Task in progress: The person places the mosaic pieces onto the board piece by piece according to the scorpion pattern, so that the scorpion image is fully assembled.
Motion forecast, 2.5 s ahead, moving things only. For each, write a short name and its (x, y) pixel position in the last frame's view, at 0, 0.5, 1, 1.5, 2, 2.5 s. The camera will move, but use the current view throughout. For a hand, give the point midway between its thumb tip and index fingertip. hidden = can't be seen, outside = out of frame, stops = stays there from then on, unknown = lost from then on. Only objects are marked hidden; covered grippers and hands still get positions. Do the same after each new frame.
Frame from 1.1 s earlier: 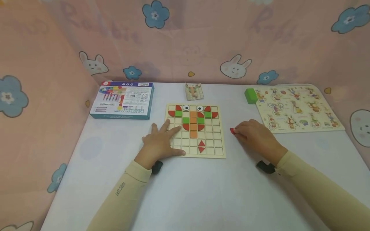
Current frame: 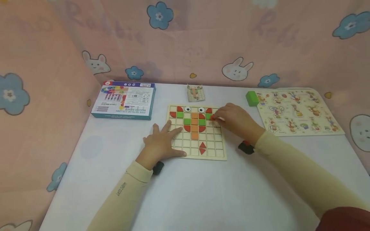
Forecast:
red quarter-circle mosaic piece: (213, 118) (187, 116) stops
small red mosaic piece: (246, 142) (246, 142) (246, 142) (246, 142) (241, 144) (198, 139)
right hand: (219, 122) (193, 116) (201, 119) (248, 134) (245, 145) (207, 143)

